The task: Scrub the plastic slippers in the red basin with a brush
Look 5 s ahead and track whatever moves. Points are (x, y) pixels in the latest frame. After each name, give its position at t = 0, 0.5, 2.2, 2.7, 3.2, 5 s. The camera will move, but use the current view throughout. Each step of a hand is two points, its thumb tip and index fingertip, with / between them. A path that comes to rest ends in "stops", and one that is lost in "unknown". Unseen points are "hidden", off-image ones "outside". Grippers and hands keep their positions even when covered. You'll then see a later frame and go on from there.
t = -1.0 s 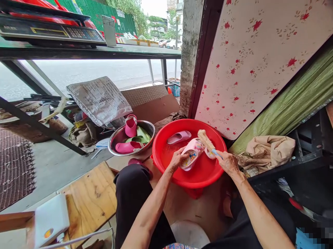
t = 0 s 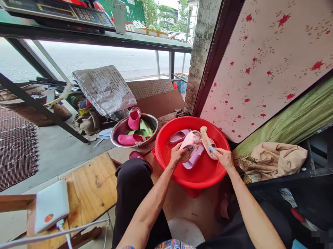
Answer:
scrub brush with blue handle: (209, 144) (200, 159) (197, 160) (203, 168) (209, 152) (206, 145)
small light pink slipper: (189, 145) (185, 146) (187, 144) (188, 148) hidden (187, 152)
left hand: (189, 149)/(187, 142) (184, 144)/(184, 145) (189, 149)/(184, 144) (187, 152)/(186, 148) unknown
right hand: (213, 150)/(211, 149) (209, 170)/(206, 166) (205, 166)/(201, 162) (215, 174)/(210, 172) (215, 155)/(212, 155) (205, 149)/(204, 153)

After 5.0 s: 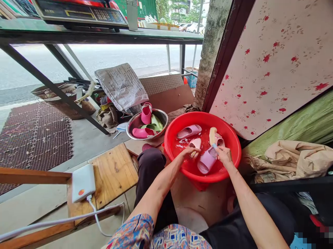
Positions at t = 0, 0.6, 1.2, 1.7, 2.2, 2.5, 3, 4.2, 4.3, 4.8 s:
scrub brush with blue handle: (214, 141) (219, 143) (212, 155) (205, 147) (208, 142) (205, 157) (214, 144) (213, 142) (213, 140) (216, 147)
small light pink slipper: (195, 147) (202, 147) (196, 136) (193, 136) (197, 136) (193, 132) (201, 138) (201, 140) (201, 140) (207, 139)
left hand: (200, 151)/(197, 148) (200, 157)/(198, 154) (198, 148)/(200, 144) (196, 142)/(200, 143) (200, 148)/(199, 145) (200, 143)/(194, 139) (206, 146)/(204, 145) (207, 148)/(203, 146) (207, 149)/(203, 147) (202, 155)/(203, 143)
right hand: (213, 145)/(212, 149) (225, 152)/(224, 150) (218, 159)/(215, 159) (213, 159)/(210, 155) (208, 144)/(207, 147) (207, 160)/(205, 160) (218, 155)/(216, 151) (217, 151)/(215, 149) (218, 151)/(217, 148) (218, 148)/(218, 149)

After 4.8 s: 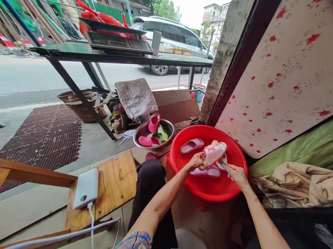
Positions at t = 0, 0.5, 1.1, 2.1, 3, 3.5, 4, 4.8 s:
scrub brush with blue handle: (223, 163) (214, 165) (221, 153) (222, 150) (222, 154) (218, 162) (214, 168) (217, 157)
small light pink slipper: (213, 154) (199, 145) (203, 151) (210, 160) (209, 158) hidden hidden (204, 152)
left hand: (208, 170)/(209, 158) (205, 157)/(199, 153) (201, 166)/(199, 150) (204, 172)/(204, 156) (207, 163)/(210, 164) unknown
right hand: (225, 165)/(224, 165) (223, 176)/(221, 174) (230, 167)/(229, 163) (229, 160)/(229, 157) (229, 166)/(228, 163) (221, 165)/(219, 166) (219, 173)/(217, 174) (222, 167)/(221, 165)

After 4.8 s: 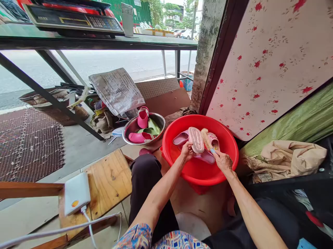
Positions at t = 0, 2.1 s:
scrub brush with blue handle: (209, 144) (221, 134)
small light pink slipper: (196, 140) (150, 129)
left hand: (193, 144)/(194, 144) (178, 116)/(176, 115)
right hand: (214, 153)/(213, 151) (221, 142)/(223, 144)

